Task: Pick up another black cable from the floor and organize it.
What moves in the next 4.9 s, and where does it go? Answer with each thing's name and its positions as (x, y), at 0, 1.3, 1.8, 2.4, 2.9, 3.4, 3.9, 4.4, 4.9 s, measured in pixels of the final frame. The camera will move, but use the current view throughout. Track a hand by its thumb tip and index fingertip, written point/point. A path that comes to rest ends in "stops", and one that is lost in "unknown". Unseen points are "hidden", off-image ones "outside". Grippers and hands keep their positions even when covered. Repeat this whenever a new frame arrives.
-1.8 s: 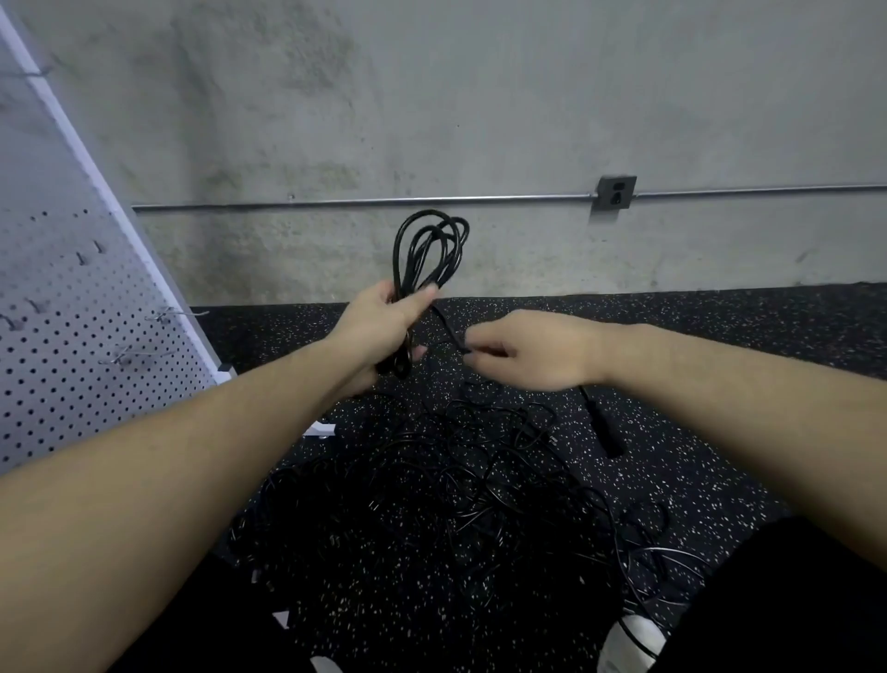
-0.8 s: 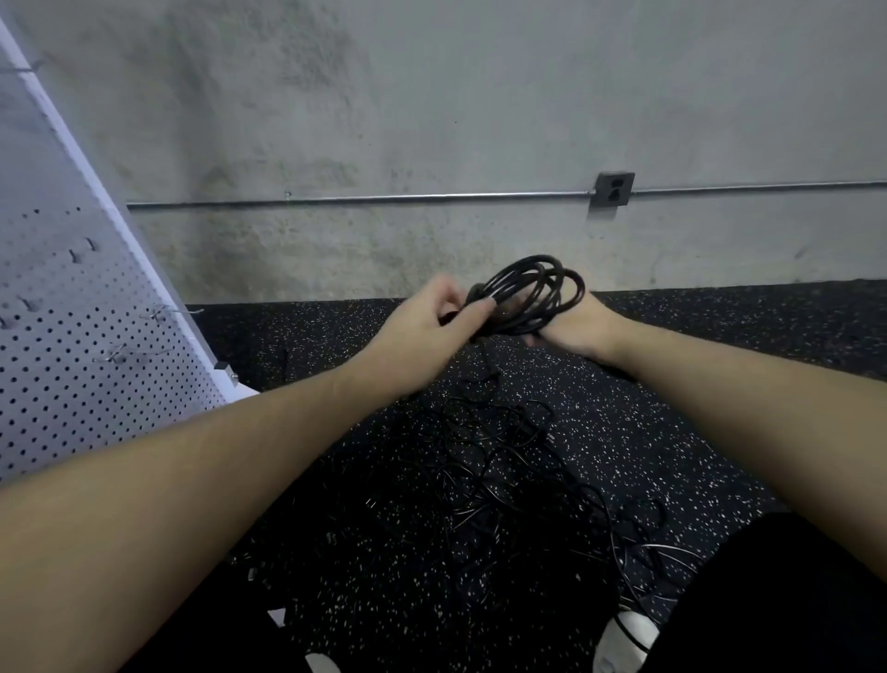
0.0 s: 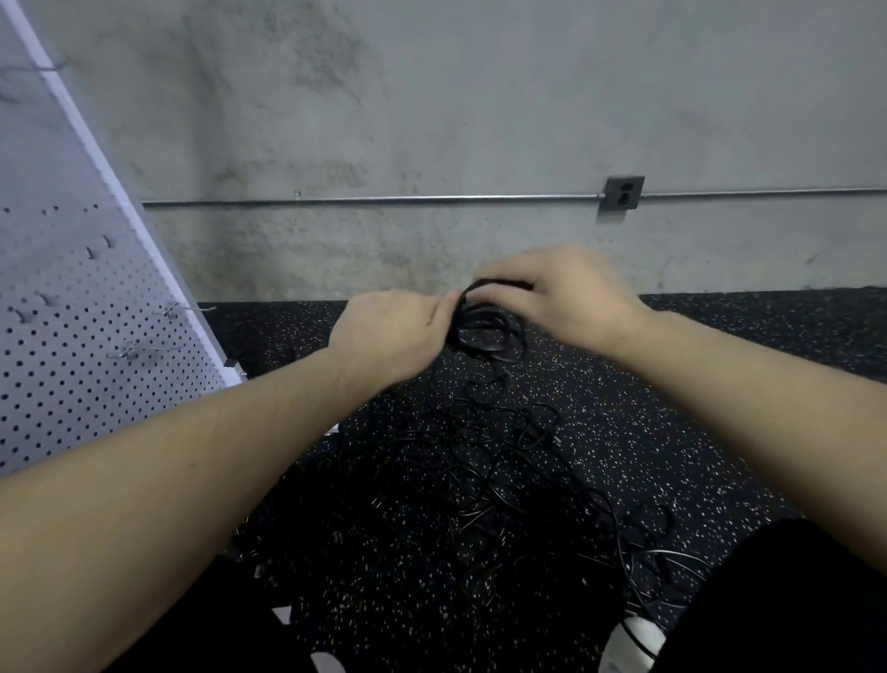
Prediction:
black power cable: (471, 325) (463, 310) (451, 297) (468, 275) (466, 293) (464, 299) (465, 309) (503, 314) (459, 337)
left hand: (454, 286)/(433, 329) (486, 300)/(490, 296) (458, 282)/(457, 286) (462, 267)/(472, 297) (463, 279)/(465, 292) (466, 287)/(471, 305) (466, 304)/(474, 301) (508, 320)/(492, 288) (458, 328)/(451, 317)
right hand: (469, 289)/(458, 286) (490, 265)/(490, 310) (488, 293)/(480, 287) (492, 259)/(479, 276) (498, 323)/(466, 281) (488, 278)/(503, 246) (491, 301)/(475, 293) (516, 259)/(508, 287) (469, 326)/(464, 305)

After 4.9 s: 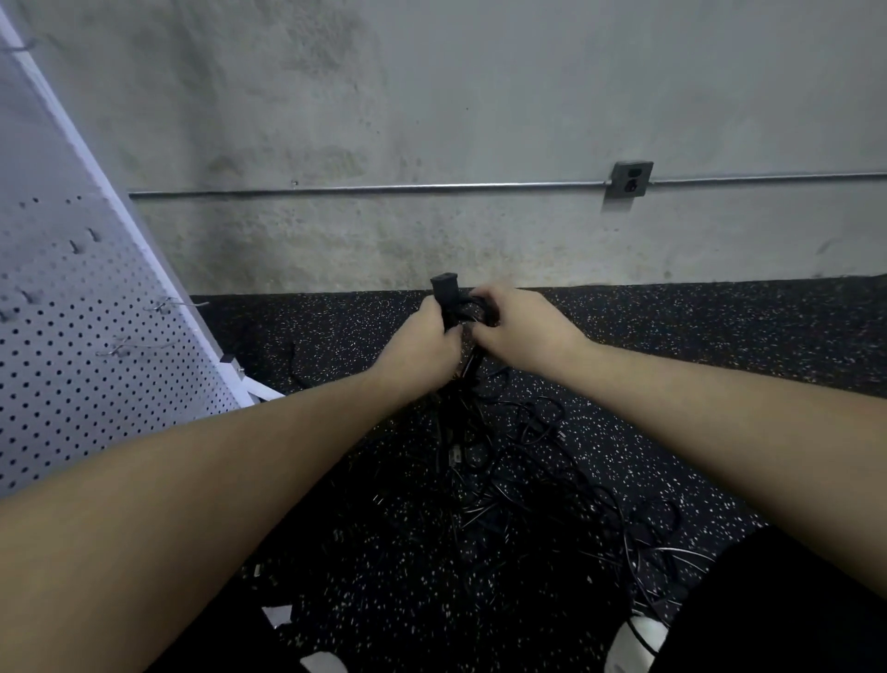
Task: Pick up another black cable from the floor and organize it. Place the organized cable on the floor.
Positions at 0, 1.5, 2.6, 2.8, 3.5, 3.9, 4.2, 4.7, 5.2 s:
black power cable: (462, 333) (334, 448) (334, 448) (334, 448) hidden hidden hidden hidden hidden
black power cable: hidden (419, 452) (522, 504) (523, 481) (517, 311) (524, 263) (507, 269) (530, 324) (472, 317)
left hand: (460, 324)/(453, 312) (376, 450)/(377, 435) (505, 507)/(507, 486) (507, 482)/(510, 471) (503, 311)/(496, 329) (478, 243)/(490, 262) (489, 273)/(488, 305) (569, 337)/(548, 361) (458, 267)/(459, 285)
right hand: (472, 322)/(466, 299) (451, 455)/(444, 451) (537, 511)/(536, 509) (543, 491)/(541, 485) (530, 319)/(539, 339) (530, 306)/(520, 335) (535, 263)/(509, 282) (542, 231)/(511, 247) (569, 366)/(555, 367)

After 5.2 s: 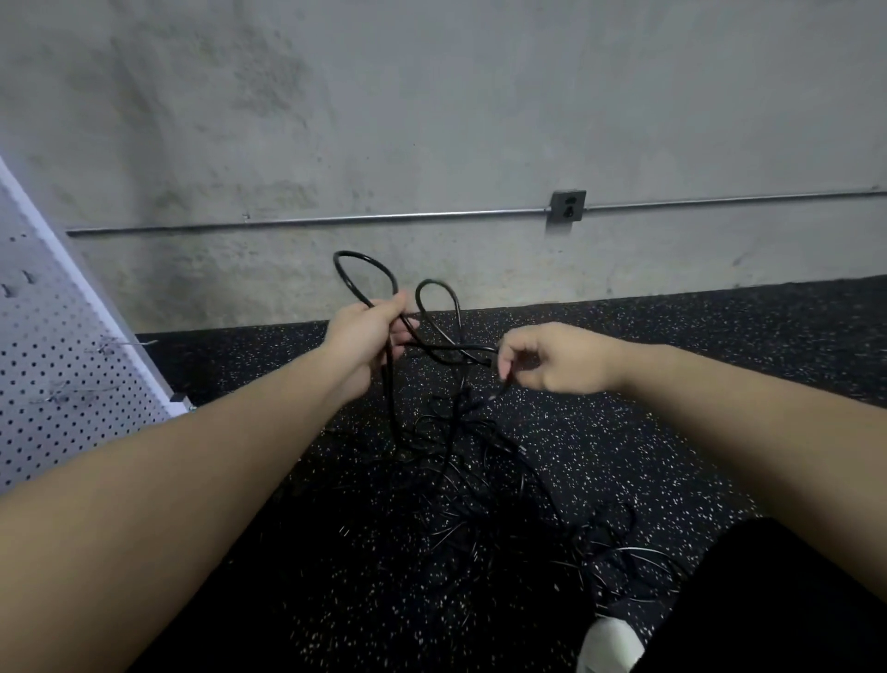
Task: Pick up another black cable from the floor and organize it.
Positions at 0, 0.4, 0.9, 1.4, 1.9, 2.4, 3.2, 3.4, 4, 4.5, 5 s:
black power cable: (423, 340) (429, 334) (429, 342) (419, 315) (482, 302) (443, 365) (434, 340) (455, 330) (448, 337) (437, 350) (475, 290)
left hand: (408, 294)/(410, 311) (392, 284)/(404, 297) (401, 278)/(410, 293) (389, 259)/(405, 273) (503, 324)/(512, 377) (427, 313)/(439, 331) (395, 280)/(403, 286) (408, 261)/(426, 273) (452, 289)/(476, 306) (402, 270)/(410, 282) (399, 233)/(429, 256)
right hand: (514, 380)/(501, 381) (504, 324)/(490, 322) (552, 358)/(537, 363) (414, 362)/(411, 356) (478, 250)/(479, 292) (452, 371)/(442, 362) (463, 397)/(471, 358) (458, 353)/(465, 388) (445, 327)/(436, 305) (519, 397)/(471, 354) (472, 281)/(477, 358)

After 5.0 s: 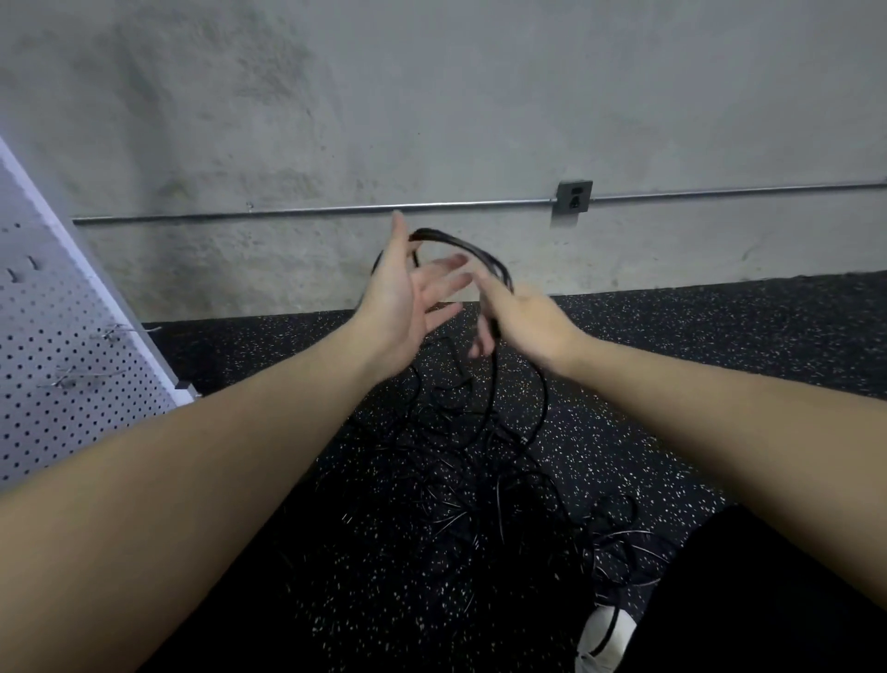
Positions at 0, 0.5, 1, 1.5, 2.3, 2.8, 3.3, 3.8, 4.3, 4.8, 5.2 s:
black power cable: (478, 278) (501, 325) (468, 319) (491, 298) (475, 324) (510, 314) (501, 325) (470, 322) (485, 296) (482, 318) (469, 389)
left hand: (401, 219)/(432, 243) (513, 334)/(518, 360) (429, 257)/(446, 269) (518, 316)/(509, 329) (460, 274)/(477, 288) (529, 385)/(537, 362) (519, 334)/(527, 350) (461, 282)/(473, 300) (480, 275)/(505, 309) (502, 319)/(516, 333) (458, 358)/(467, 379)
right hand: (475, 268)/(479, 346) (518, 215)/(485, 257) (452, 380)/(466, 417) (480, 262)/(496, 296) (463, 377)/(459, 400) (500, 252)/(523, 284) (519, 225)/(512, 251) (463, 360)/(455, 304) (477, 268)/(499, 318) (483, 300)/(478, 371) (515, 407)/(537, 417)

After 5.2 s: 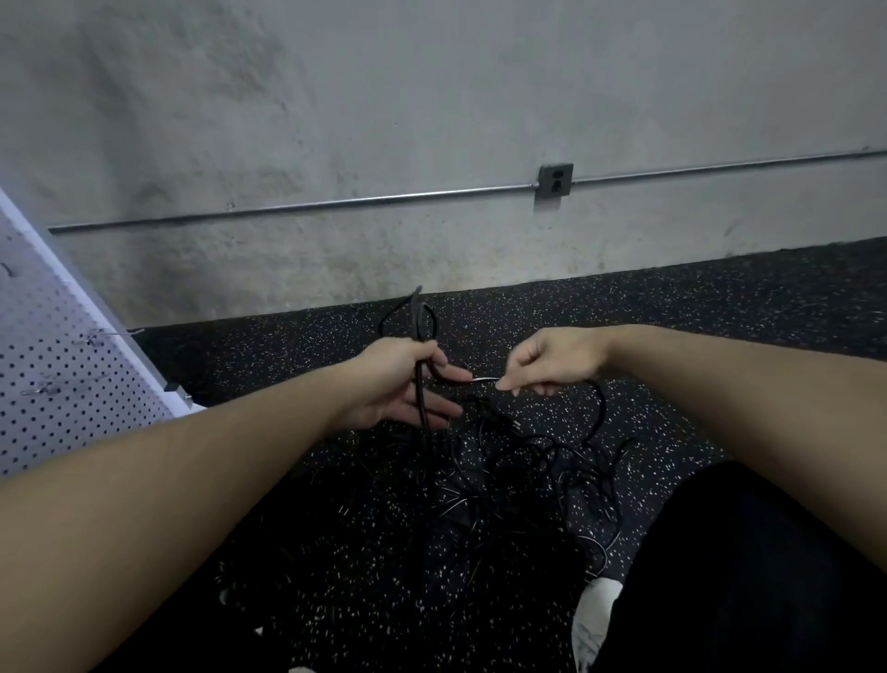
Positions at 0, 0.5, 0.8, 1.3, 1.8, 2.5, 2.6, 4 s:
black power cable: (450, 372) (436, 385) (426, 363) (438, 363) (428, 319) (441, 308) (431, 325) (464, 293)
left hand: (438, 342)/(448, 362) (390, 420)/(354, 386) (416, 360)/(410, 368) (442, 379)/(435, 370) (371, 289)/(375, 303) (393, 280)/(412, 292) (372, 293)/(390, 303) (505, 416)/(511, 405)
right hand: (496, 387)/(519, 396) (442, 379)/(461, 392) (427, 369)/(458, 376) (435, 326)/(455, 360) (496, 372)/(518, 395) (481, 377)/(505, 398) (492, 375)/(519, 402) (445, 278)/(466, 296)

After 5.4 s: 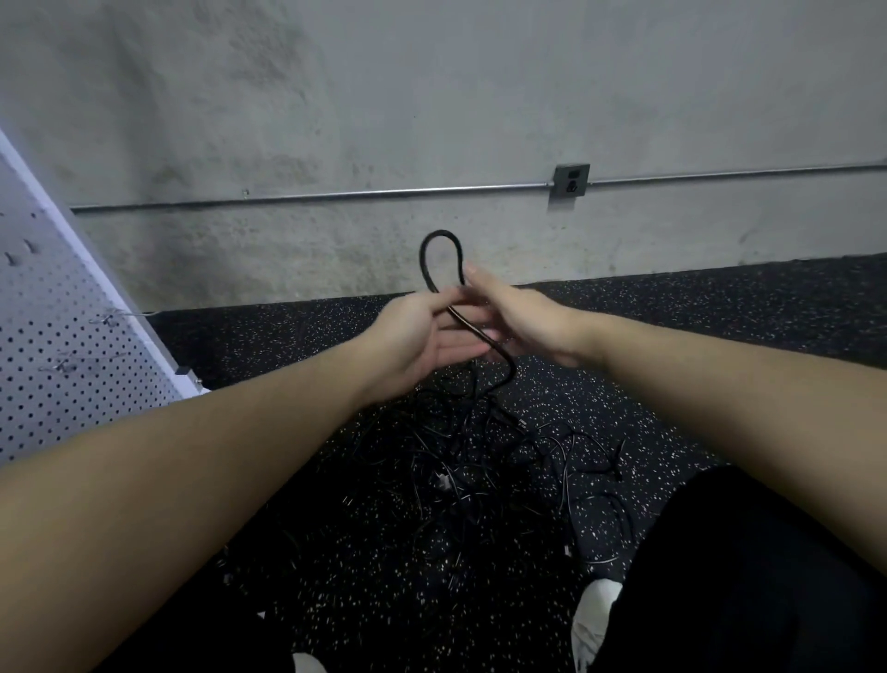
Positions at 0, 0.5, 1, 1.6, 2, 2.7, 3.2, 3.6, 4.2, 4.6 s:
black power cable: (464, 319) (478, 321) (439, 321) (447, 374) (463, 347) (450, 302) (478, 309) (420, 284) (397, 316) (439, 321)
left hand: (455, 294)/(483, 293) (461, 342)/(454, 373) (449, 316)/(467, 332) (412, 343)/(403, 371) (459, 357)/(461, 360) (463, 311)/(455, 344) (483, 330)/(491, 342) (432, 275)/(442, 285) (398, 273)/(405, 273) (456, 305)/(445, 324)
right hand: (464, 266)/(443, 308) (481, 293)/(484, 325) (453, 336)/(453, 318) (486, 368)/(524, 368) (454, 346)/(488, 348) (455, 250)/(450, 283) (498, 219)/(474, 253) (444, 331)/(426, 362) (454, 364)/(488, 370) (450, 322)/(505, 318)

